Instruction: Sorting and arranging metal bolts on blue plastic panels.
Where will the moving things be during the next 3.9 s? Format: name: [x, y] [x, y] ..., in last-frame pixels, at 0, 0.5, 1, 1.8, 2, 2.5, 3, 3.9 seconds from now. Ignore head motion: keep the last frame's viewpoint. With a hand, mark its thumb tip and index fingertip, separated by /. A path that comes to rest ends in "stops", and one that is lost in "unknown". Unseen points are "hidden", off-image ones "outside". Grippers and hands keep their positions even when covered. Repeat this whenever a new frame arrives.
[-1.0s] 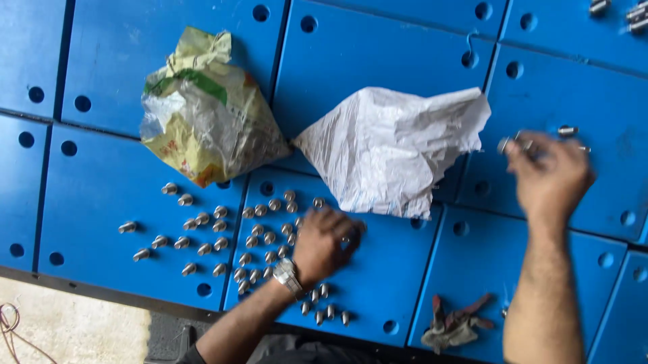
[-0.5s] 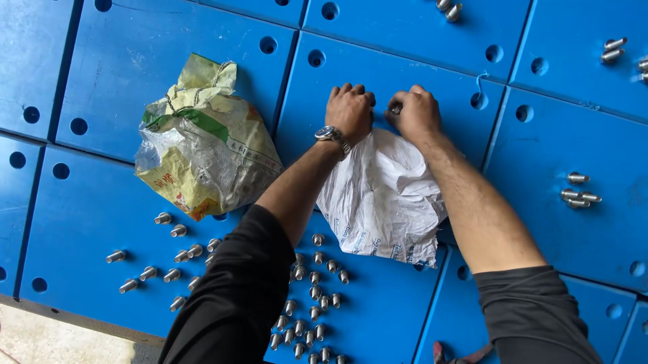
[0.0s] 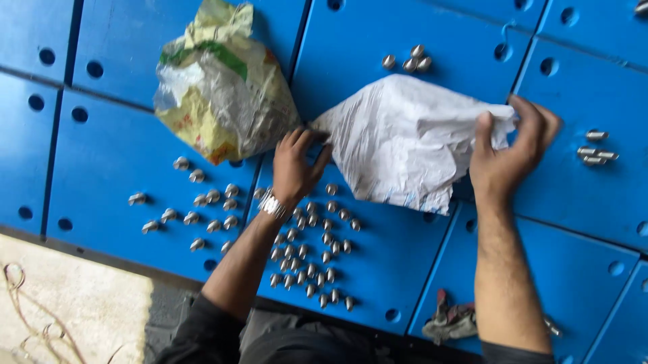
steel bolt: [137, 199] [137, 199] [137, 199] [137, 199] [133, 224] hidden hidden [141, 227]
steel bolt: [151, 226] [151, 226] [151, 226] [151, 226] [151, 226] [150, 250] [146, 246] [140, 239]
steel bolt: [169, 214] [169, 214] [169, 214] [169, 214] [169, 214] [169, 214] [187, 242] [151, 241]
steel bolt: [228, 247] [228, 247] [228, 247] [228, 247] [228, 247] [228, 247] [228, 247] [211, 241]
left hand: [329, 148]/[325, 139] [309, 291]/[305, 279] [310, 319]/[304, 307] [156, 259]/[133, 237] [158, 246]/[131, 213] [160, 254]/[165, 223] [188, 248]/[193, 238] [174, 272]/[182, 239]
right hand: [487, 120]/[509, 106] [363, 284]/[365, 266] [353, 303]/[360, 277] [266, 309]/[273, 292] [222, 296]/[232, 281] [187, 296]/[202, 285] [186, 301]/[199, 291] [206, 261]/[208, 240]

